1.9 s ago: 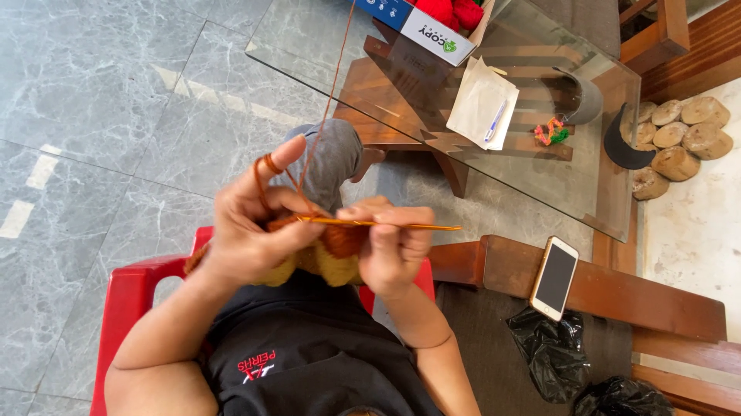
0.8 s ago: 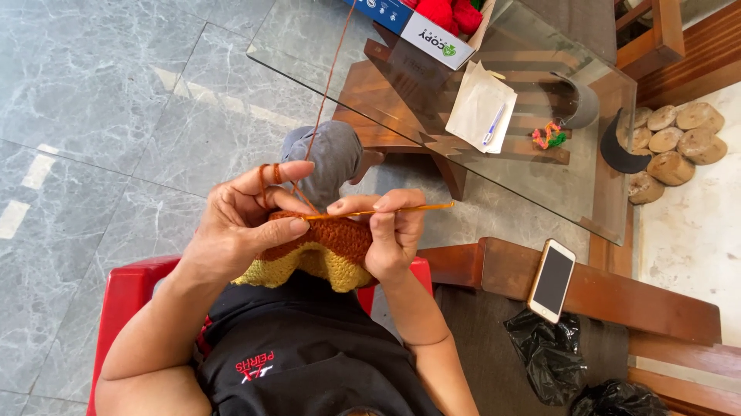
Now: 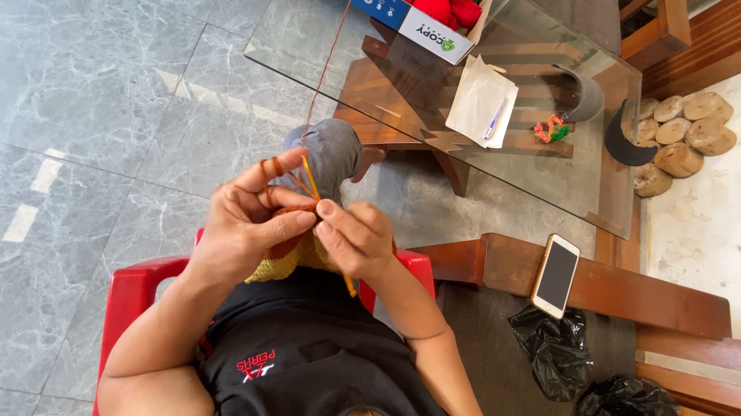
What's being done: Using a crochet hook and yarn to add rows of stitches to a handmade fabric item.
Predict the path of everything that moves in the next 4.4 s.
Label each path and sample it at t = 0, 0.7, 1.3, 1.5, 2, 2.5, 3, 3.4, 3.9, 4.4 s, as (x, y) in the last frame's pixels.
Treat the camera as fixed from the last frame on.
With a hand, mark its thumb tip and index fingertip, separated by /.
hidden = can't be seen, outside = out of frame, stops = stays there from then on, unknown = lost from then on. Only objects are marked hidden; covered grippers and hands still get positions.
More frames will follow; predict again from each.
orange metal crochet hook: (329, 225) (360, 217) (373, 243) (350, 235) (383, 240) (386, 231) (344, 229) (385, 240) (367, 212) (357, 224)
left hand: (308, 217)/(302, 155) (325, 237)/(321, 182) (321, 227)/(264, 125) (319, 217)/(241, 129) (295, 221)/(273, 125) (316, 225)/(283, 133) (316, 235)/(295, 135) (285, 234)/(303, 159) (322, 230)/(305, 139) (323, 231)/(314, 151)
right hand: (320, 221)/(326, 228) (361, 217)/(360, 213) (368, 240)/(364, 244) (346, 232)/(345, 233) (382, 242)/(384, 238) (388, 238)/(392, 228) (348, 239)/(341, 232) (382, 241)/(387, 236) (373, 216)/(375, 209) (361, 227)/(358, 223)

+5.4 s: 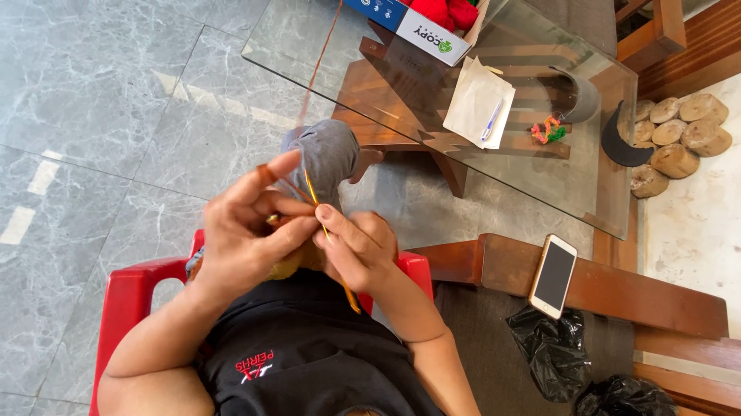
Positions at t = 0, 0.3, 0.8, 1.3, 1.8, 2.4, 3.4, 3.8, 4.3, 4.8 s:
orange metal crochet hook: (331, 240) (369, 249) (376, 215) (393, 235) (355, 232) (392, 231) (387, 212) (348, 223) (393, 232) (380, 209)
rust and yellow crochet piece: (299, 248) (296, 246) (309, 254) (314, 264) (303, 248) (298, 249) (313, 249) (304, 242) (294, 253) (307, 249)
left hand: (320, 223)/(298, 156) (306, 227)/(299, 168) (324, 247)/(324, 212) (280, 254)/(249, 275) (337, 226)/(291, 149) (309, 237)/(309, 172) (288, 289)/(299, 147) (340, 228)/(281, 133) (286, 235)/(304, 164) (323, 234)/(325, 180)
right hand: (317, 234)/(321, 244) (360, 259)/(363, 249) (379, 215)/(382, 214) (403, 230)/(399, 228) (350, 240)/(345, 240) (400, 234)/(399, 233) (397, 208)/(396, 206) (343, 231)/(355, 230) (400, 235)/(402, 226) (387, 208)/(390, 204)

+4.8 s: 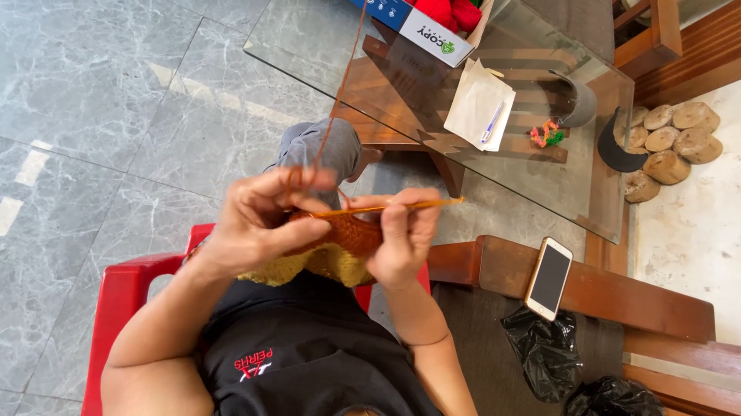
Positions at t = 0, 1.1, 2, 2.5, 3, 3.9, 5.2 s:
orange metal crochet hook: (387, 208) (353, 210) (331, 243) (400, 245) (385, 233) (388, 223) (355, 229)
rust and yellow crochet piece: (313, 247) (311, 245) (294, 238) (307, 243) (315, 243) (315, 247) (308, 242)
left hand: (329, 233)/(332, 178) (325, 236)/(292, 125) (316, 209)/(272, 126) (313, 220)/(311, 156) (328, 221)/(306, 139) (327, 236)/(322, 171) (341, 224)/(298, 143)
right hand: (394, 208)/(397, 203) (362, 219)/(355, 221) (323, 237)/(327, 236) (401, 249)/(401, 242) (379, 233)/(383, 226) (393, 228)/(385, 222) (347, 231)/(356, 228)

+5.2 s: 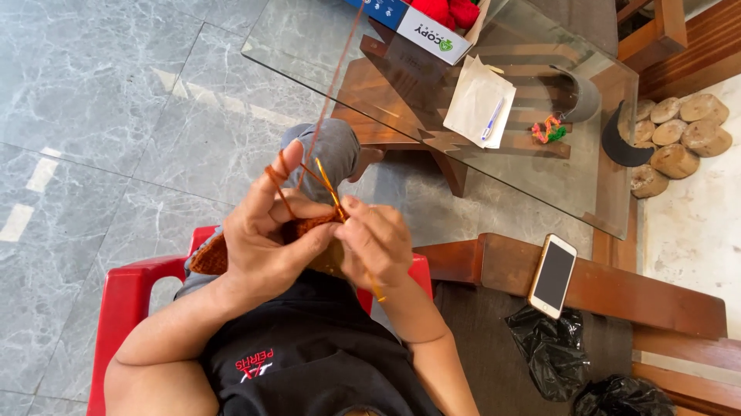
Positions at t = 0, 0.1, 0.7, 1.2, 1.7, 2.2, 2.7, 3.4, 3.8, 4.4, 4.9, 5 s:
orange metal crochet hook: (350, 229) (342, 222) (398, 223) (374, 197) (381, 204) (385, 215) (377, 209) (349, 262) (378, 255) (387, 214) (382, 229) (348, 239)
left hand: (335, 224)/(291, 145) (326, 223)/(304, 140) (313, 243)/(314, 182) (333, 223)/(320, 161) (283, 170)/(270, 179) (321, 221)/(277, 126) (308, 223)/(312, 156) (312, 207)/(285, 145) (306, 222)/(297, 171) (298, 186)/(292, 151) (327, 243)/(300, 146) (330, 223)/(290, 147)
right hand: (342, 232)/(350, 228) (335, 225)/(342, 223) (406, 224)/(398, 220) (385, 195)/(379, 196) (393, 195)/(388, 198) (381, 214)/(386, 212) (383, 210)/(384, 204) (335, 248)/(343, 256) (365, 257)/(367, 251) (394, 210)/(394, 210) (379, 229)/(394, 227) (354, 255)/(344, 253)

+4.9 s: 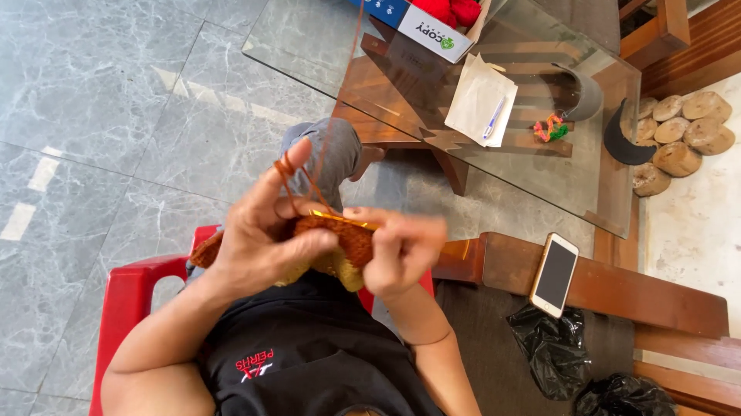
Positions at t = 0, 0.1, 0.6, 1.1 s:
orange metal crochet hook: (384, 228) (350, 238) (359, 236) (392, 237)
left hand: (329, 242)/(302, 144) (332, 222)/(291, 145) (326, 233)/(300, 145) (304, 224)/(308, 166)
right hand: (381, 228)/(396, 226) (356, 253)/(345, 251) (350, 233)/(357, 229) (389, 239)/(393, 234)

